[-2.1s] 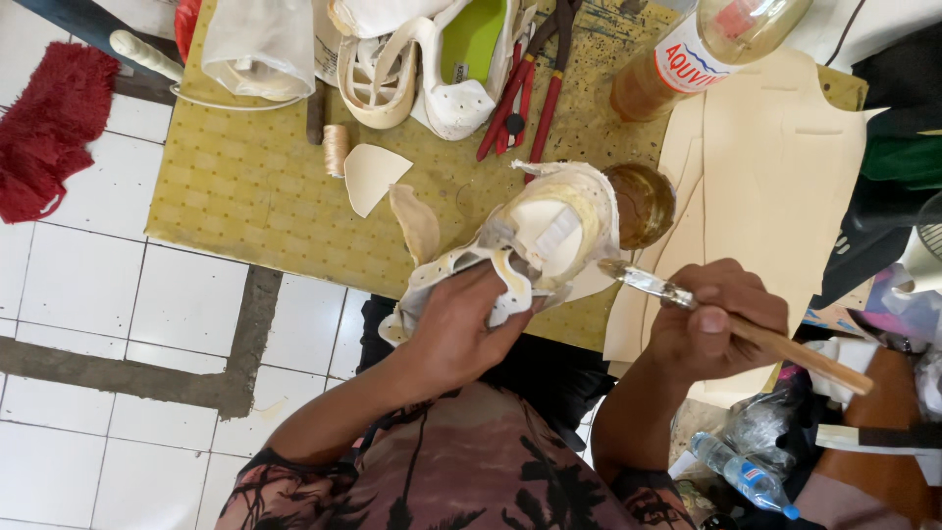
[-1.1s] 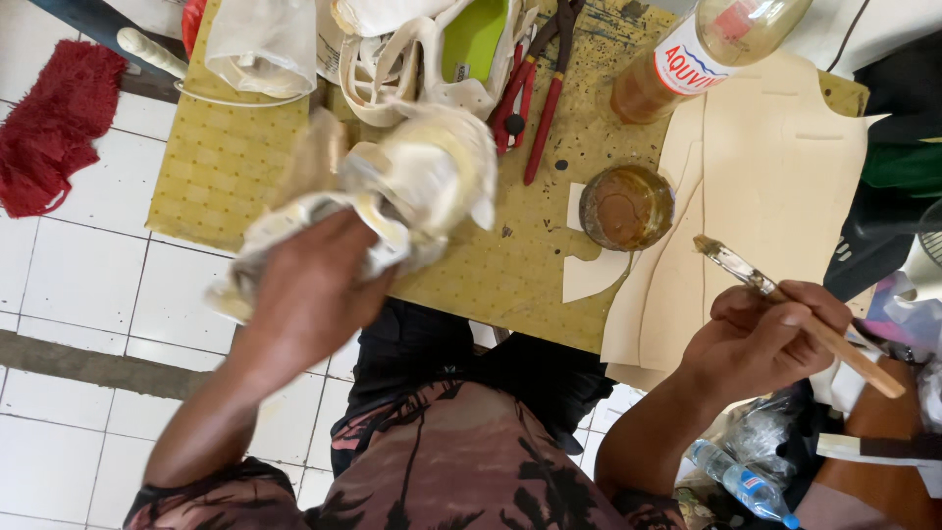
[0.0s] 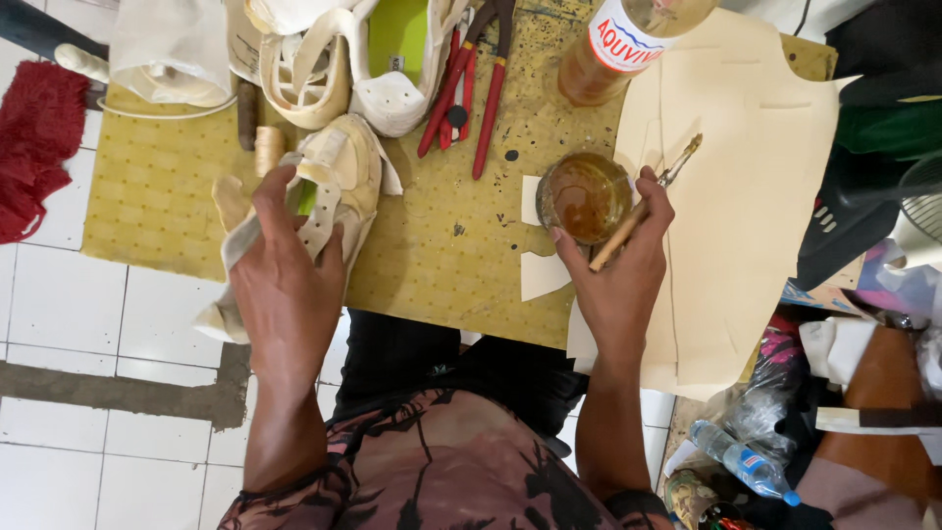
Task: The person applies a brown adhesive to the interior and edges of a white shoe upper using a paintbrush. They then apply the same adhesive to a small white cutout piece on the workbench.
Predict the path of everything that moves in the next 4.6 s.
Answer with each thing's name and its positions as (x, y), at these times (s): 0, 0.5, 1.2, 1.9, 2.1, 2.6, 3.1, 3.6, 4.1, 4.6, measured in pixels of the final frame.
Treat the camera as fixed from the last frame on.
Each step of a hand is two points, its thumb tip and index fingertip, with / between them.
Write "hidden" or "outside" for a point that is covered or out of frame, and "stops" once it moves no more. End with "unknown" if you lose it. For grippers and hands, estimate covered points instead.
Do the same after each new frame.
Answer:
white shoe upper with green insole and tan flap: (312, 213) (316, 234) stops
wooden-handled paintbrush: (646, 203) (732, 226) (714, 232) (708, 228) (716, 261) (659, 251) (663, 241) (704, 239) (677, 264) (620, 262)
round cup of brown adhesive: (584, 199) (662, 202) (644, 201) (606, 186) stops
white C-shaped cutout piece: (548, 269) (566, 238) (544, 255) (492, 264) (512, 265) (489, 248) (502, 261) stops
left hand: (334, 227)/(289, 172) (532, 299)/(535, 270) (508, 259)/(508, 212) (509, 356)/(510, 285) (517, 347)/(514, 275) (518, 356)/(519, 290) (500, 306)/(499, 257) (504, 309)/(504, 255) (500, 313)/(496, 263) (506, 302)/(506, 254)
right hand: (558, 232)/(640, 180) (635, 228)/(736, 200) (625, 232)/(722, 207) (680, 228)/(705, 211) (698, 254)/(694, 235) (645, 237)/(642, 213) (651, 215)/(646, 223) (716, 214)/(688, 224) (691, 245)/(659, 253) (603, 251)/(602, 244)

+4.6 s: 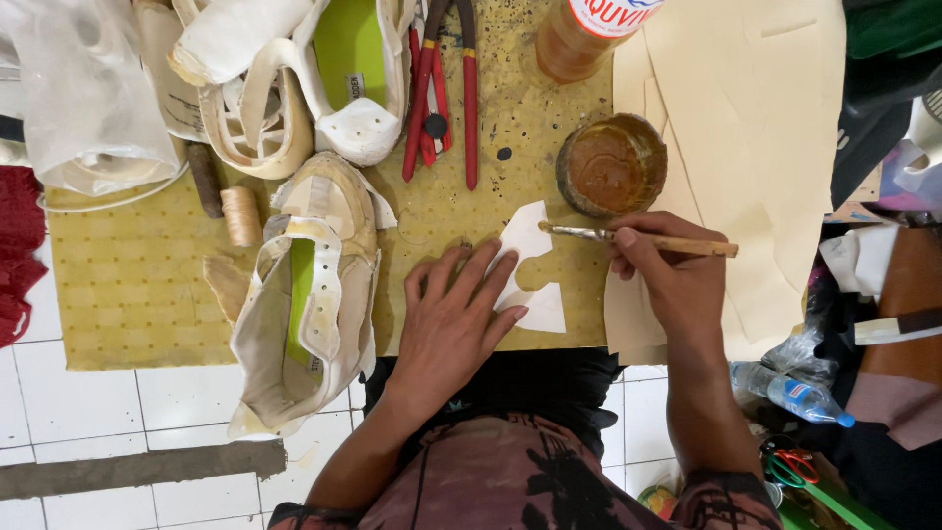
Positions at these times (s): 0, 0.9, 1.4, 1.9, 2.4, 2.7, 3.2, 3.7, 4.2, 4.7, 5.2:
wooden-handled paintbrush: (637, 238) (637, 250) (624, 257) (611, 282) (611, 272) (637, 268) (692, 222) (721, 242) (606, 258) (610, 245) (631, 278)
left hand: (524, 308)/(513, 257) (505, 291)/(514, 256) (506, 290)/(511, 255) (510, 291)/(501, 250) (511, 291)/(498, 250) (510, 292)/(495, 249) (503, 293)/(492, 263) (500, 294)/(495, 269) stops
right hand: (617, 231)/(612, 223) (611, 238)/(607, 236) (605, 243)/(601, 241) (588, 265)/(586, 265) (584, 257)/(580, 259) (608, 257)/(609, 254) (673, 205)/(661, 204) (722, 211)/(697, 235) (585, 244)/(585, 238) (592, 231)/(586, 230) (606, 254)/(602, 261)

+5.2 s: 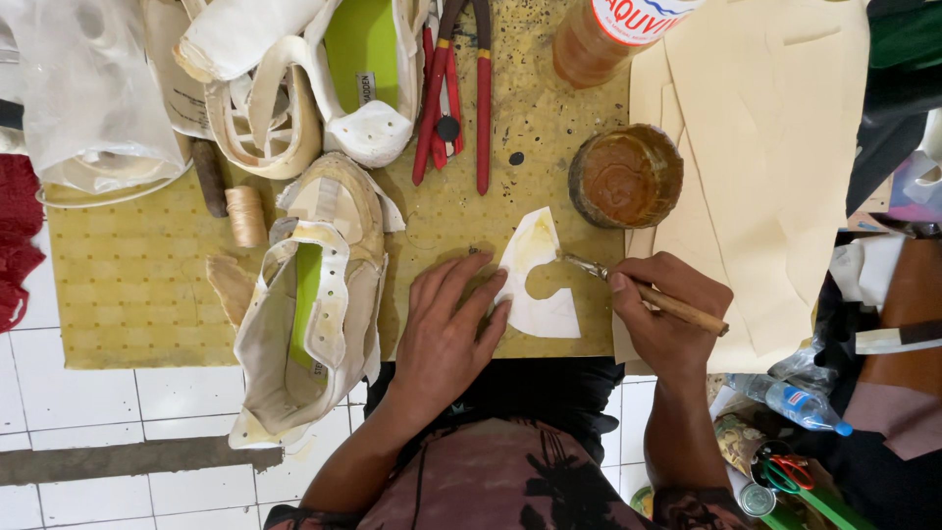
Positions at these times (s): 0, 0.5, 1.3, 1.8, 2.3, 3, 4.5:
wooden-handled paintbrush: (642, 291) (607, 280) (615, 259) (631, 262) (652, 279) (624, 316) (614, 316)
right hand: (616, 267)/(612, 274) (590, 264)/(586, 263) (595, 245)/(590, 241) (611, 244)/(607, 242) (623, 258)/(620, 265) (600, 299)/(597, 295) (591, 294)/(588, 298)

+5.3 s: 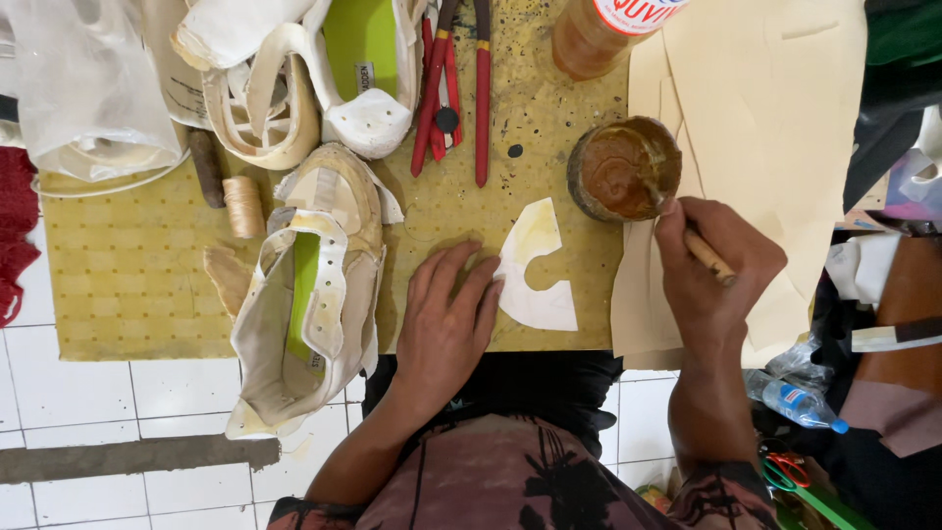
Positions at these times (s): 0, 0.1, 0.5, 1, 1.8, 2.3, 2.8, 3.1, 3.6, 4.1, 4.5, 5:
wooden-handled paintbrush: (686, 233) (673, 236) (747, 235) (637, 271) (609, 277) (605, 275) (586, 300) (607, 270) (598, 282) (600, 276) (611, 298) (600, 274)
left hand: (497, 280)/(495, 260) (498, 278)/(493, 260) (498, 293)/(493, 276) (496, 334)/(500, 320) (504, 325)/(506, 316) stops
right hand: (674, 201)/(667, 218) (667, 202)/(666, 242) (752, 203)/(723, 230) (627, 258)/(612, 256) (581, 270)/(576, 266) (578, 272)/(574, 266) (559, 304)/(552, 300) (583, 257)/(584, 258) (572, 274)/(567, 267) (576, 273)/(567, 264) (579, 298)/(569, 292) (576, 279)/(567, 266)

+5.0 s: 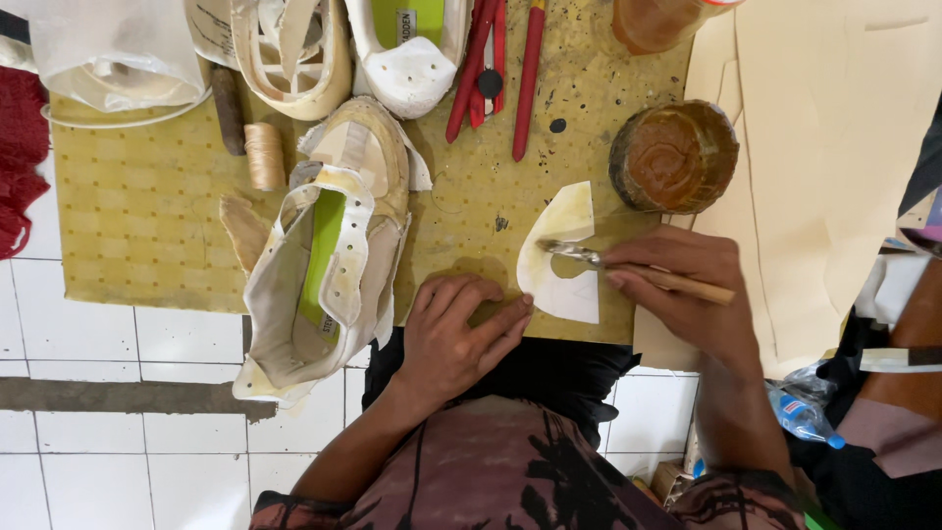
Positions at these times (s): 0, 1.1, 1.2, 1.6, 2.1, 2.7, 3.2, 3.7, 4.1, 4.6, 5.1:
wooden-handled paintbrush: (636, 271) (825, 169) (793, 180) (842, 193) (794, 221) (631, 263) (646, 277) (636, 252) (622, 256) (765, 221) (847, 211)
left hand: (525, 312)/(529, 304) (521, 315)/(555, 301) (540, 324)/(572, 293) (544, 318)/(573, 294) (514, 316)/(518, 309) (528, 327)/(531, 318) stops
right hand: (609, 274)/(601, 259) (789, 161)/(790, 154) (755, 178)/(750, 174) (823, 162)/(827, 182) (783, 196)/(770, 217) (602, 262)/(604, 248) (612, 271)/(613, 272) (601, 246)/(601, 239) (590, 253)/(582, 249) (732, 199)/(733, 197) (876, 194)/(858, 210)

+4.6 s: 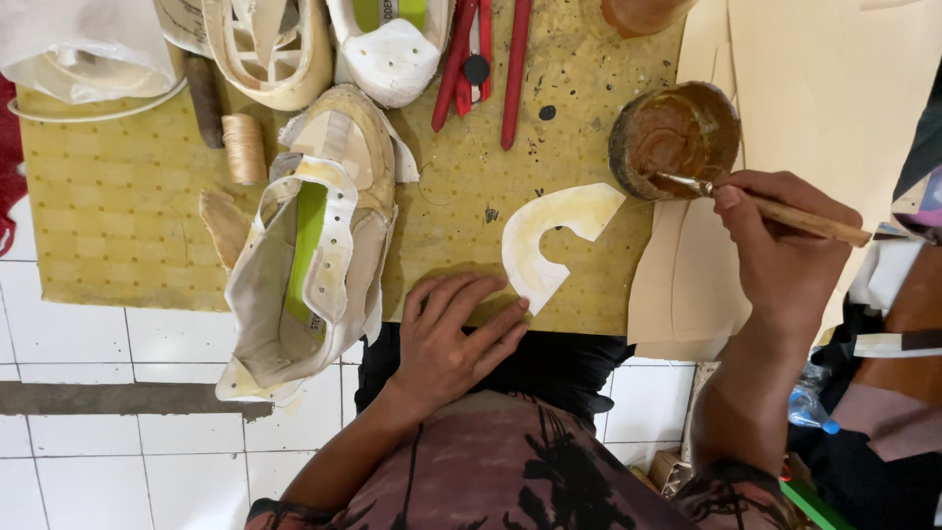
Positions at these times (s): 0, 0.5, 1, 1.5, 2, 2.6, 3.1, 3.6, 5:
wooden-handled paintbrush: (760, 206) (842, 194) (672, 240) (627, 238) (615, 272) (622, 285) (633, 244) (599, 254) (810, 179)
left hand: (527, 315)/(525, 307) (524, 317)/(523, 303) (516, 317)/(516, 301) (518, 314)/(512, 303) (517, 316)/(513, 307) (517, 318)/(513, 311) (517, 319)/(508, 313) (500, 318)/(496, 317) (489, 289)/(498, 257)
right hand: (726, 185)/(727, 183) (871, 176)/(854, 193) (670, 228)/(647, 229) (598, 232)/(599, 222) (581, 270)/(571, 260) (587, 293)/(578, 292) (600, 245)/(591, 234) (570, 260)/(563, 247) (760, 167)/(756, 168)

